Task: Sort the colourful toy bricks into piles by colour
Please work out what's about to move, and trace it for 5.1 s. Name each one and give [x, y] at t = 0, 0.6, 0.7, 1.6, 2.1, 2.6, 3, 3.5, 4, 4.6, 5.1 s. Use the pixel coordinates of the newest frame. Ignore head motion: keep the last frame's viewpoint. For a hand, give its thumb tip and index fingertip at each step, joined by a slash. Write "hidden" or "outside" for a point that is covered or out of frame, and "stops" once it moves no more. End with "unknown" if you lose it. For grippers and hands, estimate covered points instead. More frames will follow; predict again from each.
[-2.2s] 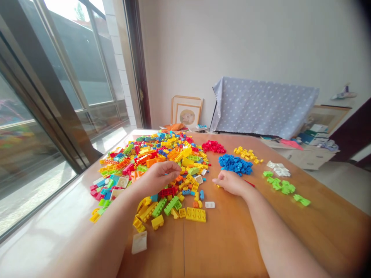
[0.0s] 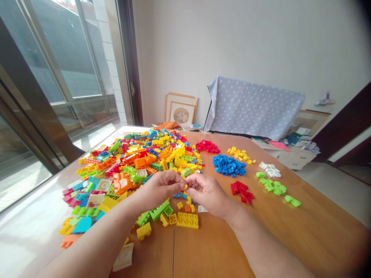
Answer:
small yellow brick: [186, 186] [215, 169] [220, 173] [212, 187] stops
left hand: [188, 186]/[184, 189] [183, 178]/[179, 182] [179, 174]/[175, 178] [172, 171]/[170, 174] [170, 170]/[168, 173] stops
right hand: [187, 191]/[184, 186] [214, 174]/[213, 174] [220, 174]/[220, 175] [210, 181]/[217, 184] [213, 182]/[211, 181] [220, 182]/[218, 182] [216, 189]/[219, 188] [220, 188]/[220, 188] [220, 186]/[216, 183] stops

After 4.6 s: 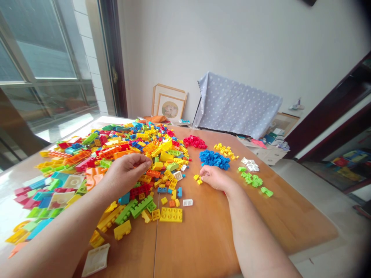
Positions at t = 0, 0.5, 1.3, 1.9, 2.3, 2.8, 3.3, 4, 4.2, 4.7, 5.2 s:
small yellow square brick: [164, 201] [164, 201] [164, 201] [164, 201] [164, 201] [164, 201] [164, 201] [164, 201] [174, 192] [193, 176] hidden
left hand: [153, 164]/[150, 166] [153, 163]/[150, 166] [149, 160]/[147, 163] [148, 159]/[145, 161] [146, 159]/[145, 160] [147, 160]/[145, 160] [148, 160]/[146, 163] [151, 174]/[155, 176] [152, 182]/[155, 186] [150, 187]/[152, 192] [140, 187]/[142, 193]
right hand: [203, 179]/[201, 176] [203, 179]/[200, 178] [202, 179]/[200, 178] [200, 170]/[197, 166] [206, 178]/[203, 177] [198, 183]/[196, 177] [194, 179]/[195, 177] [172, 193]/[169, 192] [166, 203]/[162, 203] [195, 177]/[194, 178] [178, 184]/[173, 184]

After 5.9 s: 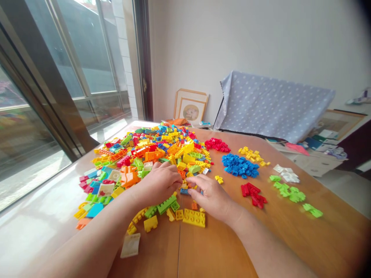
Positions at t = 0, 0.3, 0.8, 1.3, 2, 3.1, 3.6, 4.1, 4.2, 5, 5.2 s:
small yellow brick: [199, 183] [200, 176] [218, 178] hidden hidden hidden hidden hidden hidden hidden hidden
left hand: [181, 185]/[179, 188] [184, 180]/[184, 183] [172, 182]/[175, 186] [162, 190]/[168, 196] [179, 182]/[180, 180] [177, 174]/[174, 176] [171, 180]/[172, 184] [175, 190]/[177, 195] [175, 191]/[176, 195] [186, 185]/[187, 182] [187, 185]/[189, 183]
right hand: [191, 191]/[185, 184] [205, 179]/[203, 179] [220, 180]/[219, 177] [216, 177]/[215, 175] [204, 180]/[200, 176] [226, 187]/[221, 184] [228, 188]/[227, 188] [221, 188]/[220, 190] [220, 188]/[218, 190] [191, 192]/[190, 187] [197, 185]/[196, 185]

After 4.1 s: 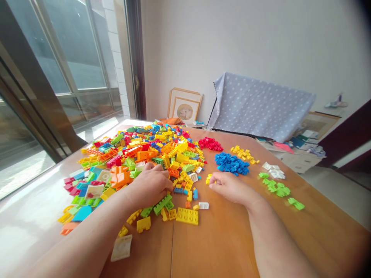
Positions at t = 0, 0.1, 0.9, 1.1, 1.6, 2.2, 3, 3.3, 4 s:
small yellow brick: hidden hidden [182, 181] [186, 184] [215, 169] [220, 177] [214, 180] [214, 180] hidden
left hand: [168, 190]/[171, 195] [168, 191]/[169, 195] [179, 184]/[180, 181] [180, 184]/[182, 182] [171, 171]/[172, 171] [170, 172]/[171, 173] [165, 167]/[167, 168] [162, 162]/[164, 162] [175, 189]/[180, 194]
right hand: [214, 186]/[213, 188] [213, 186]/[211, 188] [184, 191]/[183, 186] [190, 184]/[189, 184] [218, 172]/[217, 171] [222, 178]/[224, 182] [206, 181]/[206, 174] [209, 182]/[208, 180] [200, 190]/[196, 190]

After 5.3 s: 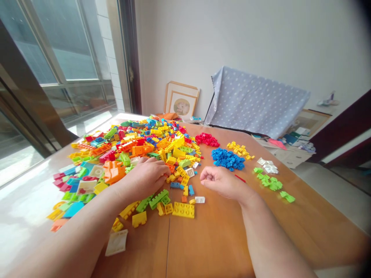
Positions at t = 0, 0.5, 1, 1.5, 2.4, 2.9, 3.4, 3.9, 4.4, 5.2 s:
left hand: [166, 177]/[168, 180] [163, 165]/[169, 165] [153, 156]/[158, 150] [164, 177]/[167, 175] [148, 160]/[154, 161] [164, 172]/[162, 177] [165, 151]/[169, 149] [155, 136]/[152, 133] [151, 116]/[150, 116] [156, 117]/[155, 120]
right hand: [205, 183]/[203, 183] [195, 190]/[194, 189] [187, 198]/[183, 199] [183, 192]/[180, 191] [186, 186]/[183, 185] [192, 173]/[188, 172] [199, 171]/[195, 168] [209, 166]/[206, 163] [210, 162]/[207, 160] [212, 156]/[209, 157]

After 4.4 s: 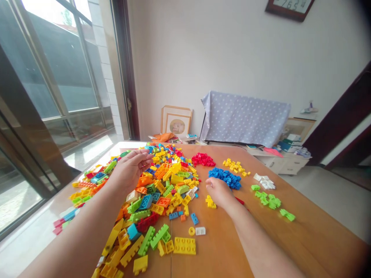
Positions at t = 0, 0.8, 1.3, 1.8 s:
small red brick: hidden [206, 179] [240, 202] [237, 197]
right hand: [208, 186]/[205, 184] [209, 180]/[207, 181] [240, 202]/[240, 203] [236, 195]/[235, 198]

